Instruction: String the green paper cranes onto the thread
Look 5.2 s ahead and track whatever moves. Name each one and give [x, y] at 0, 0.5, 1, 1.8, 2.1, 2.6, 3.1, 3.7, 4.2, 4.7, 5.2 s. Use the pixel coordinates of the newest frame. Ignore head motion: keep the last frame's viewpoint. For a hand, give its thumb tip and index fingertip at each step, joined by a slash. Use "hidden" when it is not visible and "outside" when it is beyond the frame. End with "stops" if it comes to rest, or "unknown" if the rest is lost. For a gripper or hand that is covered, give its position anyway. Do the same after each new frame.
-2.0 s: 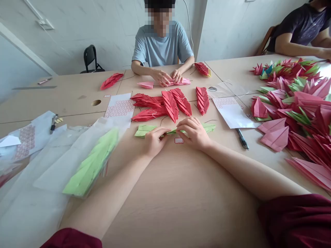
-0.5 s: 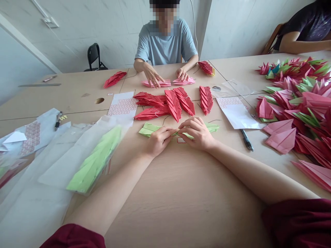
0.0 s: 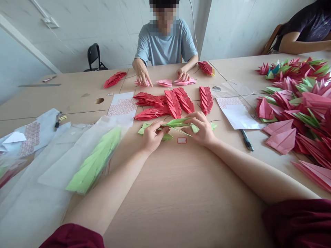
bunch of green paper cranes: [176, 125] [179, 132] [179, 134] [177, 133] [175, 132] [177, 133] [177, 132] [177, 130] [177, 130] [178, 131] [180, 131]
left hand: [169, 128]/[170, 126] [170, 134]/[175, 130] [176, 137]/[177, 133] [172, 131]/[170, 133] [170, 130]/[168, 132] [174, 134]/[176, 133] [174, 133]/[174, 131] [175, 132]/[174, 131] stops
right hand: [183, 129]/[183, 124] [178, 137]/[178, 133] [178, 135]/[178, 132] [181, 134]/[179, 136] [181, 135]/[180, 136] [182, 136]/[180, 138] [180, 139]/[178, 134] [181, 132]/[179, 130] [183, 131]/[181, 131] [181, 132]/[180, 132] [186, 127]/[183, 127]

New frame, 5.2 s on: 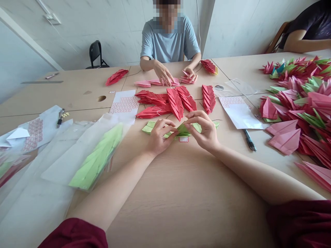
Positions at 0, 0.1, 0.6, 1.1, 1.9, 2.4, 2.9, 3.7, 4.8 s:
bunch of green paper cranes: [182, 130] [182, 129] [181, 129] [180, 127] [182, 128] [182, 130] [182, 129] [178, 121] [179, 130]
left hand: [178, 132]/[178, 132] [178, 132]/[177, 131] [182, 138]/[176, 121] [179, 133]/[174, 135] [181, 136]/[175, 137] [180, 135]/[173, 141] [181, 135]/[173, 139] [173, 126]/[171, 125] [178, 133]/[179, 132]
right hand: [188, 125]/[186, 126] [188, 125]/[185, 125] [185, 127]/[182, 126] [182, 130]/[182, 131] [187, 124]/[187, 125] [179, 134]/[177, 134] [183, 130]/[183, 132] [194, 113]/[194, 114] [183, 131]/[182, 131]

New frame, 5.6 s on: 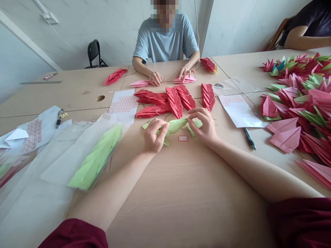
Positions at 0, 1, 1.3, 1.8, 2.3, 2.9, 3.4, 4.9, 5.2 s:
bunch of green paper cranes: [176, 125] [178, 126] [179, 127] [178, 126] [178, 125] [178, 131] [178, 133] [178, 129] [179, 125]
left hand: [167, 125]/[167, 130] [177, 134]/[173, 134] [177, 133]/[173, 133] [175, 130]/[173, 129] [173, 128]/[171, 127] [177, 132]/[176, 132] [174, 133]/[175, 132] [175, 131]/[173, 132] [172, 128]/[169, 127]
right hand: [190, 120]/[190, 122] [182, 127]/[180, 129] [182, 128]/[181, 130] [182, 127]/[182, 128] [182, 127]/[183, 122] [181, 131]/[181, 132] [182, 131]/[181, 132] [185, 129]/[184, 129] [189, 127]/[189, 123]

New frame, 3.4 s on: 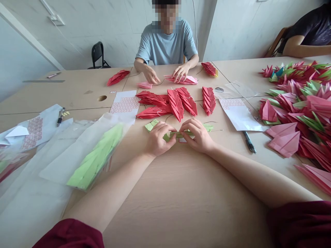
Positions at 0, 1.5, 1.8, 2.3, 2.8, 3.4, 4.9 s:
bunch of green paper cranes: [178, 134] [179, 130] [180, 127] [182, 127] [177, 129] [177, 123] [182, 129]
left hand: [175, 134]/[176, 133] [176, 132]/[174, 133] [173, 129]/[170, 128] [182, 141]/[180, 121] [170, 130]/[176, 127] [173, 128]/[172, 126] [177, 134]/[180, 129]
right hand: [183, 132]/[182, 133] [186, 130]/[185, 131] [190, 128]/[190, 125] [190, 118]/[193, 119] [190, 122]/[188, 119] [194, 120]/[192, 117] [185, 131]/[185, 127]

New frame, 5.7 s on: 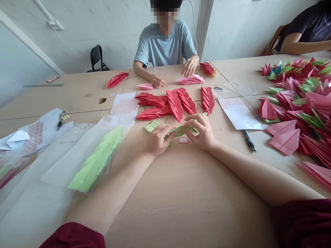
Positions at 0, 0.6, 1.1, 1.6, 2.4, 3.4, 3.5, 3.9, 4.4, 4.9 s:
right hand: [185, 130]/[184, 127] [184, 132]/[182, 134] [189, 128]/[188, 129] [185, 130]/[184, 130] [182, 137]/[180, 137] [184, 134]/[182, 134] [183, 135]/[182, 135] [182, 137]/[180, 136] [183, 137]/[180, 137] [187, 132]/[185, 131]

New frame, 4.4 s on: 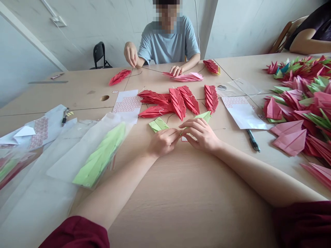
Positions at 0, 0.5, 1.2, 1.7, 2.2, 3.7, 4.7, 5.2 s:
left hand: [180, 136]/[183, 135] [177, 133]/[182, 129] [177, 131]/[181, 130] [179, 134]/[179, 135] [178, 135]/[181, 136] [179, 133]/[180, 133] [181, 131]/[177, 131] [180, 133]/[176, 136]
right hand: [185, 135]/[182, 135] [189, 130]/[187, 129] [186, 131]/[184, 130] [186, 134]/[180, 134] [187, 134]/[183, 135] [184, 132]/[185, 133] [188, 127]/[190, 119] [185, 129]/[184, 131]

